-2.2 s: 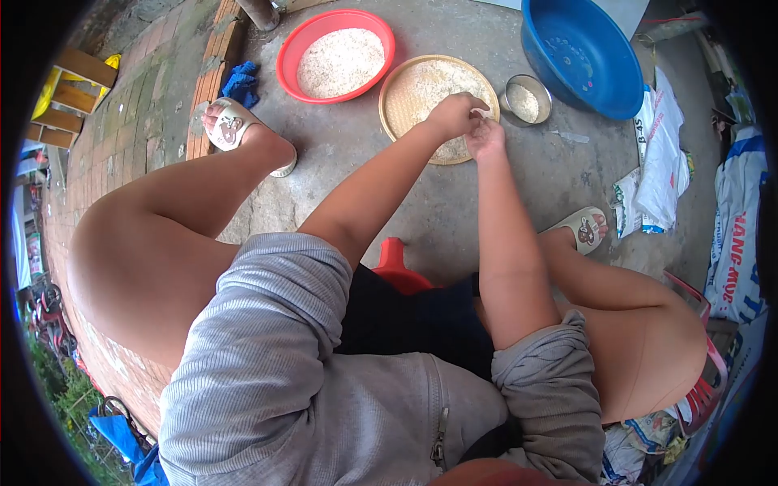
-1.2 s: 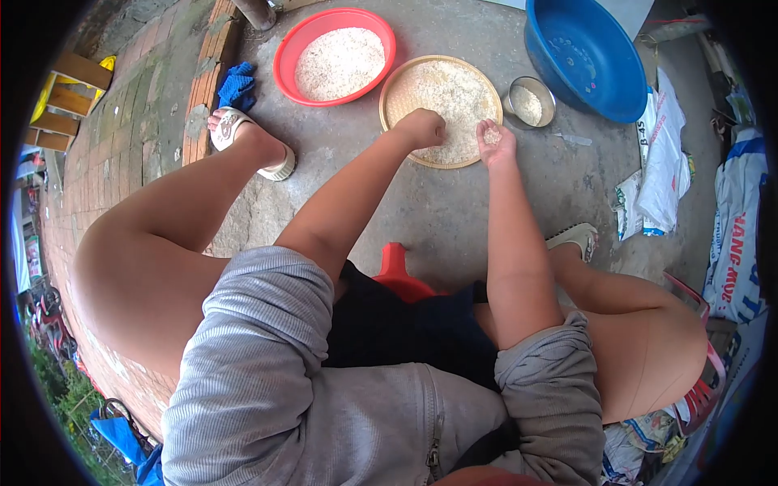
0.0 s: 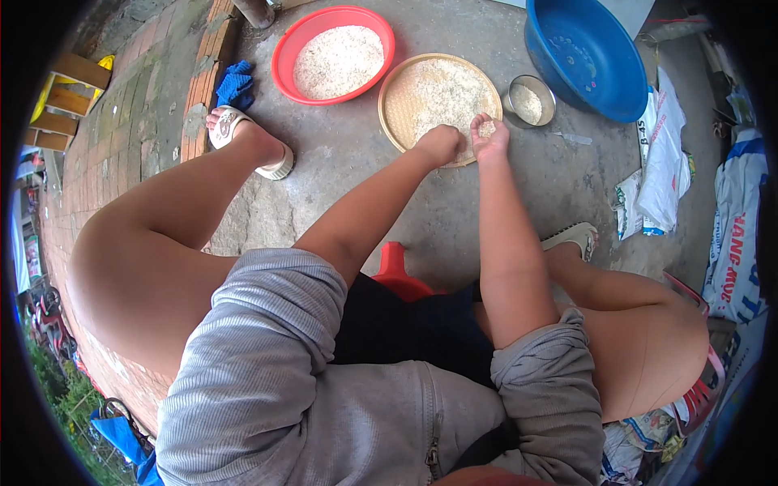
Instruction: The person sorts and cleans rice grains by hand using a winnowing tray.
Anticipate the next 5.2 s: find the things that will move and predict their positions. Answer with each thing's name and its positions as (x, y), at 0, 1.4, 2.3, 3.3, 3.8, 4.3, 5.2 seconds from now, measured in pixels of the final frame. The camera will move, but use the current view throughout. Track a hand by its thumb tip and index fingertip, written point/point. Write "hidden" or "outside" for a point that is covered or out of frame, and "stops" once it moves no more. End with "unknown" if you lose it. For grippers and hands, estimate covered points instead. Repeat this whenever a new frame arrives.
small handful of rice grains: (486, 129) (480, 119) hidden (477, 109) stops
left hand: (453, 150)/(459, 149) (478, 102)/(473, 98) (443, 98)/(443, 94) (435, 89)/(431, 81) (474, 96)/(480, 91) (454, 108)/(453, 102) (448, 105)/(449, 102)
right hand: (496, 118)/(483, 113) (486, 106)/(476, 99) (515, 79)/(517, 79) (481, 94)/(471, 92) (477, 88)/(465, 81) (480, 97)/(471, 89) (484, 99)/(472, 92)

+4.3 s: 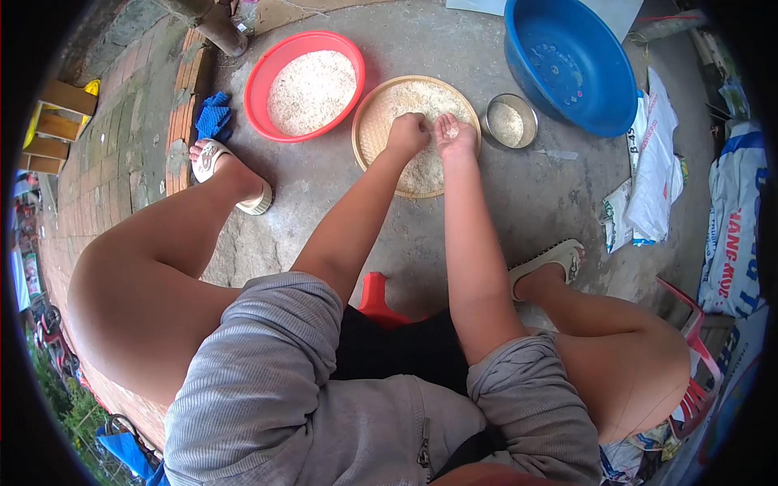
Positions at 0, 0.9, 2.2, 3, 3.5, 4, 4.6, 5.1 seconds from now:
left hand: (430, 135)/(428, 128) (423, 132)/(425, 128) (448, 107)/(446, 106) (408, 137)/(405, 116) (401, 135)/(399, 114) stops
right hand: (457, 121)/(448, 113) (461, 122)/(449, 115) (463, 114)/(453, 107) (527, 107)/(519, 99) (508, 89)/(504, 82) (461, 92)/(459, 90) (466, 92)/(473, 89) (466, 89)/(468, 89)

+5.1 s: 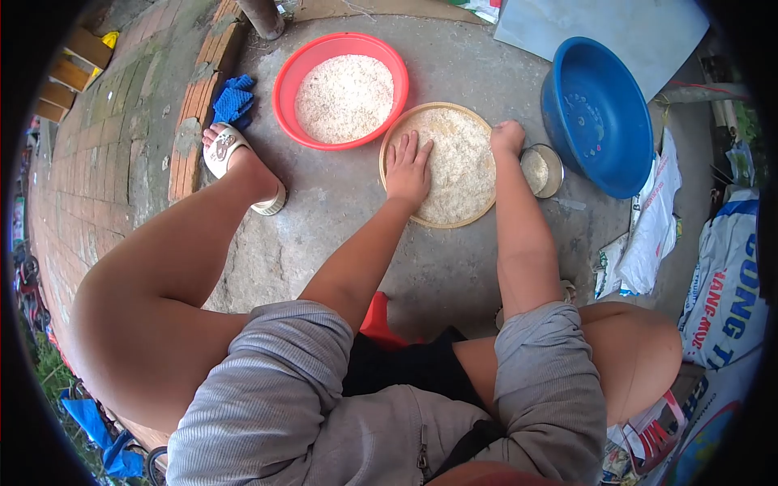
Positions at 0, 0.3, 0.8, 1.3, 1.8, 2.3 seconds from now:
left hand: (427, 161)/(430, 141) (424, 164)/(430, 143) (426, 163)/(430, 143) (426, 162)/(431, 143) (438, 135)/(437, 123) (453, 159)/(455, 155)
right hand: (497, 127)/(499, 127) (498, 126)/(500, 127) (500, 124)/(503, 123) (480, 134)/(482, 132) (469, 141)/(477, 135) (494, 147)/(477, 136)

